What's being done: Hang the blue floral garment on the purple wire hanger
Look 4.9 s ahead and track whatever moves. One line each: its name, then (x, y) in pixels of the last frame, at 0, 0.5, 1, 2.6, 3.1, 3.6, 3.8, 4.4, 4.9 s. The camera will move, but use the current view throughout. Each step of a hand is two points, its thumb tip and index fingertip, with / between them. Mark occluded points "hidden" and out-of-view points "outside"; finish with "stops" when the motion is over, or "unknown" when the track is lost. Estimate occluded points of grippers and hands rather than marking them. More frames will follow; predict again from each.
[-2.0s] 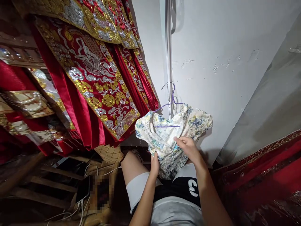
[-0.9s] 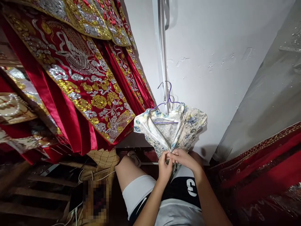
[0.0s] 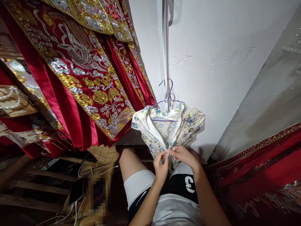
blue floral garment: (168, 133) (168, 133) (168, 135) (176, 164) (182, 169) (164, 146) (165, 146) (171, 149) (170, 148)
left hand: (168, 155)/(168, 154) (167, 156)/(169, 156) (174, 155)/(176, 159) (189, 154)/(191, 152) (171, 160)/(164, 166) (140, 142)/(140, 142) (136, 138)/(139, 138) (142, 135)/(140, 134) (138, 133)/(138, 131)
right hand: (166, 151)/(172, 157) (169, 151)/(173, 155) (178, 111)/(177, 113) unknown

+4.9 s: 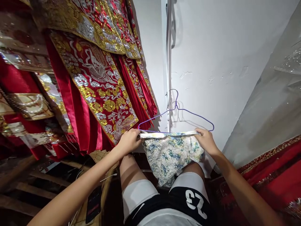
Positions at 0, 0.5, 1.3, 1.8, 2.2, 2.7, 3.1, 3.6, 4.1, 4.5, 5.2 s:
blue floral garment: (170, 156) (171, 150) (178, 150) (176, 149) (175, 149) (187, 159) (171, 176) (137, 187) (163, 143) (166, 147) (164, 144)
purple wire hanger: (176, 118) (180, 115) (174, 116) (170, 113) (169, 113) (173, 122) (158, 140) (144, 139) (167, 109) (165, 116) (164, 113)
left hand: (140, 139)/(140, 137) (147, 121)/(151, 120) (148, 122)/(148, 124) (150, 119)/(153, 117) (153, 116)/(157, 115) (172, 118)/(170, 117) (161, 135)/(161, 139) (152, 135)/(156, 125) (131, 120)/(132, 117) (154, 151)/(154, 149) (153, 166)/(148, 161)
right hand: (195, 133)/(196, 137) (198, 130)/(202, 134) (210, 133)/(209, 131) unknown

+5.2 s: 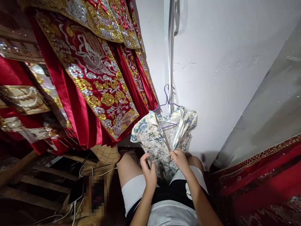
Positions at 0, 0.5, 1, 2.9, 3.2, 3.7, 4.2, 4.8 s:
blue floral garment: (165, 139) (171, 136) (168, 137) (173, 159) (175, 156) (166, 151) (165, 149) (166, 143)
left hand: (154, 161)/(149, 156) (168, 157)/(169, 159) (167, 158)/(168, 160) (169, 144)/(172, 142) (161, 134)/(168, 143) (145, 144)/(140, 150) (140, 119)/(143, 118) (140, 119)/(143, 118)
right hand: (170, 150)/(174, 159) (167, 151)/(168, 160) (166, 109)/(165, 116) unknown

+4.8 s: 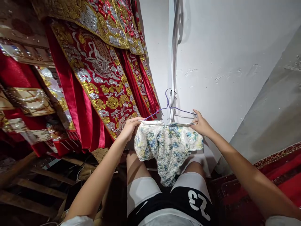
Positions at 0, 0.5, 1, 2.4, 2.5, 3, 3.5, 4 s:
blue floral garment: (168, 148) (176, 143) (176, 144) (164, 147) (174, 141) (172, 145) (169, 145) (172, 139)
purple wire hanger: (169, 114) (170, 110) (170, 108) (182, 118) (185, 109) (174, 114) stops
left hand: (143, 122)/(145, 121) (147, 110)/(146, 115) (146, 113)/(144, 115) (146, 133)/(153, 137) (147, 139)/(154, 138) (160, 153)/(156, 148) (158, 156)/(157, 151) (172, 162)/(170, 161)
right hand: (187, 126)/(192, 110) (199, 126)/(198, 130) (195, 127)/(194, 126) (198, 132)/(201, 123) (201, 126)/(204, 118) (197, 142)/(194, 142) (171, 153)/(171, 161) (166, 158)/(170, 167)

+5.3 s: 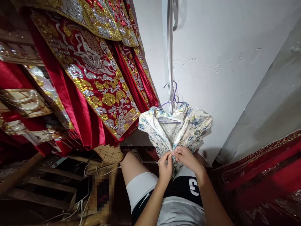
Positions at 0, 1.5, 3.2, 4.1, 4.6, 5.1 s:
blue floral garment: (174, 133) (173, 134) (176, 156) (170, 149) (171, 144) (175, 143)
purple wire hanger: (173, 106) (173, 106) (173, 106) (173, 106) (182, 111) (180, 108)
left hand: (171, 155)/(174, 156) (173, 150)/(173, 150) (189, 160)/(196, 163) (159, 164)/(153, 164) (146, 123)/(149, 120) (152, 124)/(152, 125)
right hand: (171, 153)/(174, 157) (175, 119)/(175, 128) (179, 138)/(178, 147) (181, 120)/(177, 116) (193, 129)/(193, 129) (202, 120)/(217, 103)

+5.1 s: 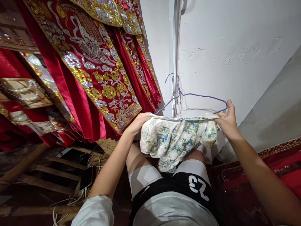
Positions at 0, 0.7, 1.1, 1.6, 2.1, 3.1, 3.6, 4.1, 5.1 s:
blue floral garment: (176, 139) hidden hidden (183, 127) (185, 126) (145, 172) (164, 132) (169, 133) (167, 134)
purple wire hanger: (184, 104) hidden hidden (185, 88) (190, 88) (145, 141) (165, 88) (171, 104) (171, 104)

